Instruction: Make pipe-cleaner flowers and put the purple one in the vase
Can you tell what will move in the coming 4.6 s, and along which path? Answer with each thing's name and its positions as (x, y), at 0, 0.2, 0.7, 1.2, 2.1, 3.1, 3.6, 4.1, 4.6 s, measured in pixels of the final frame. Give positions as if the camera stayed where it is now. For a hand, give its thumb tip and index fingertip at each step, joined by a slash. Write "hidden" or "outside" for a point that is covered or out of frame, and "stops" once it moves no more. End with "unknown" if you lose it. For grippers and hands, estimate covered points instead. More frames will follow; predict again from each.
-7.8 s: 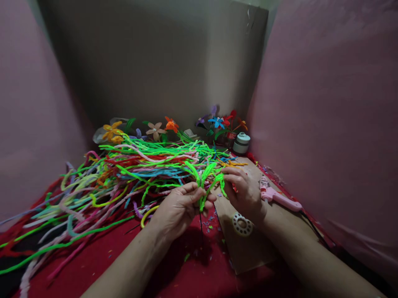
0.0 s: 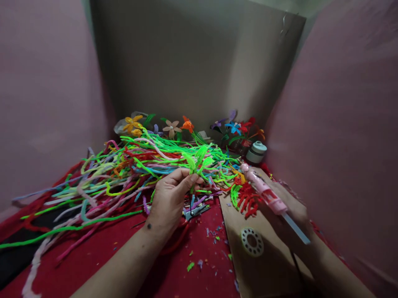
green pipe-cleaner flower: (195, 166) (196, 165) (198, 166) (199, 167) (192, 170) (203, 177) (205, 176) (205, 179) (207, 181)
pink hot glue gun: (266, 194) (278, 199) (282, 202) (286, 206) stops
green pipe-cleaner petal: (206, 163) (209, 163) (212, 165) (220, 167) (217, 175) (217, 174) (217, 174) (217, 178) (219, 180)
left hand: (199, 174)/(198, 181) (202, 175)/(200, 182) (205, 178)/(200, 183) (206, 181)/(202, 186) (198, 182)/(198, 189) (204, 190)/(200, 196) (205, 192)/(198, 198) (206, 196)/(197, 199) (209, 205)/(202, 200)
right hand: (265, 201)/(259, 185) (282, 209)/(278, 195) (293, 212)/(284, 198) (211, 177)/(209, 178) (205, 183)/(204, 181) (204, 189)/(206, 187) (204, 190)/(207, 188) (202, 195)/(201, 194) (206, 200)/(202, 195)

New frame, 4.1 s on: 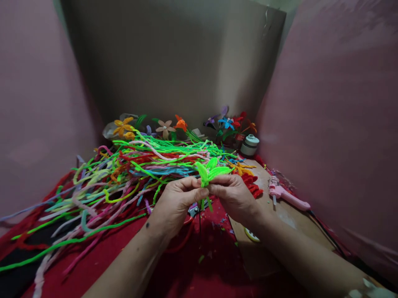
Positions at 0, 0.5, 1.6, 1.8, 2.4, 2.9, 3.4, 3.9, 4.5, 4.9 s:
green pipe-cleaner flower: (207, 175) (209, 176) (215, 175) (216, 174) (215, 174) (209, 172) (201, 166) (201, 166) (200, 166) (214, 177)
green pipe-cleaner petal: (219, 172) (220, 174) (229, 182) (229, 181) (229, 170) (221, 164) hidden hidden hidden hidden
green pipe-cleaner petal: hidden hidden hidden hidden hidden hidden (234, 184) (232, 184) (236, 176) (229, 179)
left hand: (210, 191)/(202, 195) (215, 199)/(206, 195) (207, 191)/(207, 197) (208, 191)/(205, 196) (219, 197)/(218, 196) (213, 193)/(219, 203) (209, 186)/(211, 194) (207, 185)/(210, 196) (208, 184)/(210, 187) (222, 195)/(225, 197)
right hand: (206, 190)/(205, 189) (210, 194)/(206, 190) (208, 189)/(205, 186) (209, 189)/(205, 182) (213, 190)/(213, 197) (221, 182)/(215, 178) (240, 180)/(230, 178) (242, 180)/(232, 182) (245, 174)/(243, 173) (239, 181)/(238, 185)

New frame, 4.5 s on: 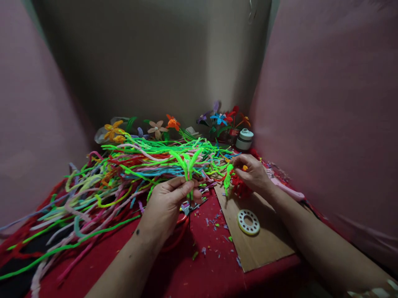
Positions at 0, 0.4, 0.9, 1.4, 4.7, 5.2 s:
green pipe-cleaner flower: (187, 166) (202, 176) (201, 175) (197, 171) (176, 164) (175, 164)
pink hot glue gun: (277, 182) (277, 182) (277, 182) (274, 183) (223, 187) (246, 179)
green pipe-cleaner petal: (229, 172) (220, 176) (221, 177) (217, 174) (191, 165) (191, 164)
left hand: (196, 183)/(198, 185) (210, 193)/(214, 195) (208, 192)/(211, 198) (205, 190)/(209, 193) (187, 176)/(188, 178) (188, 176)/(188, 178)
right hand: (237, 169)/(235, 169) (228, 177)/(226, 181) (273, 180)/(266, 173) (281, 191)/(278, 187) (226, 204)/(218, 176) unknown

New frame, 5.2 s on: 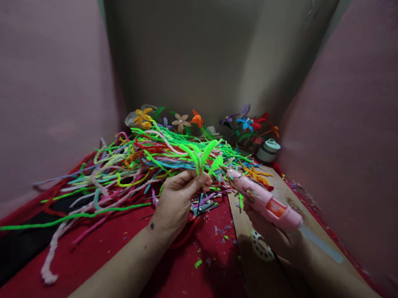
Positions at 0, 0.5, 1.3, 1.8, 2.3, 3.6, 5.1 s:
green pipe-cleaner flower: (200, 161) (200, 159) (202, 160) (210, 168) (218, 172) (223, 178) (222, 174)
pink hot glue gun: (276, 197) (289, 195) (294, 207) (303, 212) stops
green pipe-cleaner petal: (216, 164) (218, 163) (225, 166) (235, 173) (235, 175) (237, 182) hidden
left hand: (211, 176)/(210, 178) (209, 177)/(209, 179) (215, 181)/(211, 181) (220, 188)/(221, 188) (229, 192)/(228, 195) (227, 200)/(220, 214) (216, 196)/(220, 194)

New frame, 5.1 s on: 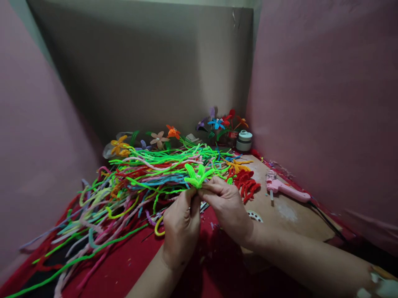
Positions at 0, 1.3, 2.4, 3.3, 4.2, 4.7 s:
green pipe-cleaner flower: (198, 177) (181, 174) (201, 182) (191, 178) (189, 177) (164, 169)
pink hot glue gun: (279, 186) (279, 186) (279, 186) (279, 186) (284, 156) (220, 171)
green pipe-cleaner petal: hidden (229, 183) (217, 179) (210, 175) (207, 171) (182, 163)
left hand: (199, 198)/(201, 194) (189, 186)/(185, 186) (209, 198)/(211, 197) (200, 191)/(201, 191) (196, 190)/(197, 190) (175, 182)/(173, 182)
right hand: (200, 191)/(192, 196) (236, 175)/(227, 175) (225, 174)/(223, 172) (277, 180)/(274, 176) (287, 171)/(274, 170) (218, 183)/(218, 192)

